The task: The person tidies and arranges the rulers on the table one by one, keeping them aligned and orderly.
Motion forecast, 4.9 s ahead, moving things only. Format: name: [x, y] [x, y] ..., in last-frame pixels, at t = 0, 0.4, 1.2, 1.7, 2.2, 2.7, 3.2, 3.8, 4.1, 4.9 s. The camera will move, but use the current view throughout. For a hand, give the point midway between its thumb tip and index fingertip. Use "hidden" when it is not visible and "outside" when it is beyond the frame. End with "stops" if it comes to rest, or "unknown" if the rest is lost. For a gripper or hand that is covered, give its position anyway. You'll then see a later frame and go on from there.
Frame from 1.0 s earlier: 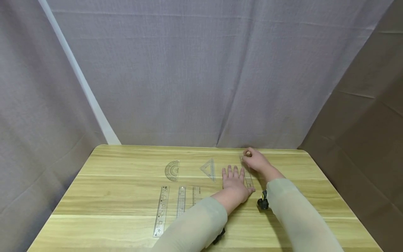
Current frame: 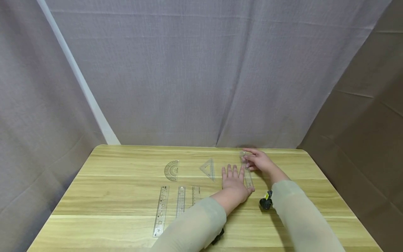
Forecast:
clear straight ruler: hidden [247, 170] [247, 170] [243, 173] [240, 175] [235, 180] [231, 187] [227, 194] [223, 199] [218, 207]

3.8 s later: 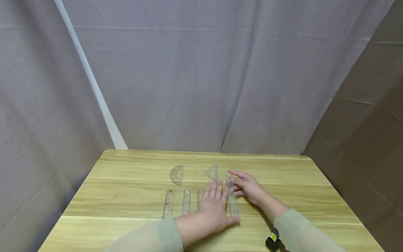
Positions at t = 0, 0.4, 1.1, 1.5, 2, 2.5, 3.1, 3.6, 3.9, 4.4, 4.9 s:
clear straight ruler: [232, 197] [228, 203] [223, 210] [221, 212] [219, 213] stops
left hand: [241, 202] [238, 207] [232, 215] [230, 218] stops
right hand: [236, 175] [232, 179] [226, 187] [224, 189] [223, 190] [224, 190] [226, 193] [225, 194] [225, 195] [225, 195] [227, 191]

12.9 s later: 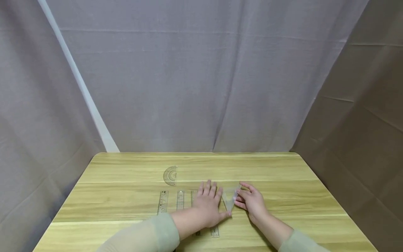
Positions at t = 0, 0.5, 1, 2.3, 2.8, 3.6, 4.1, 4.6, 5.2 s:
clear triangular set square: [230, 197] [232, 200] [233, 201] [234, 205] stops
right hand: [245, 185] [247, 190] [247, 192] [252, 201] [252, 206] [254, 211] stops

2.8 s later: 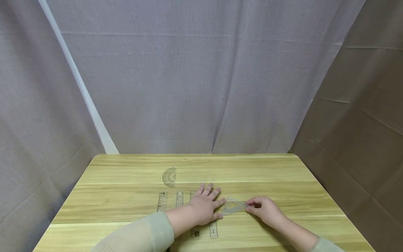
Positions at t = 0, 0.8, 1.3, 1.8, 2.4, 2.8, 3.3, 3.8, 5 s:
right hand: [251, 206] [253, 211] [253, 213] [254, 213] [255, 212] [252, 202] [247, 194] [243, 194] [214, 181]

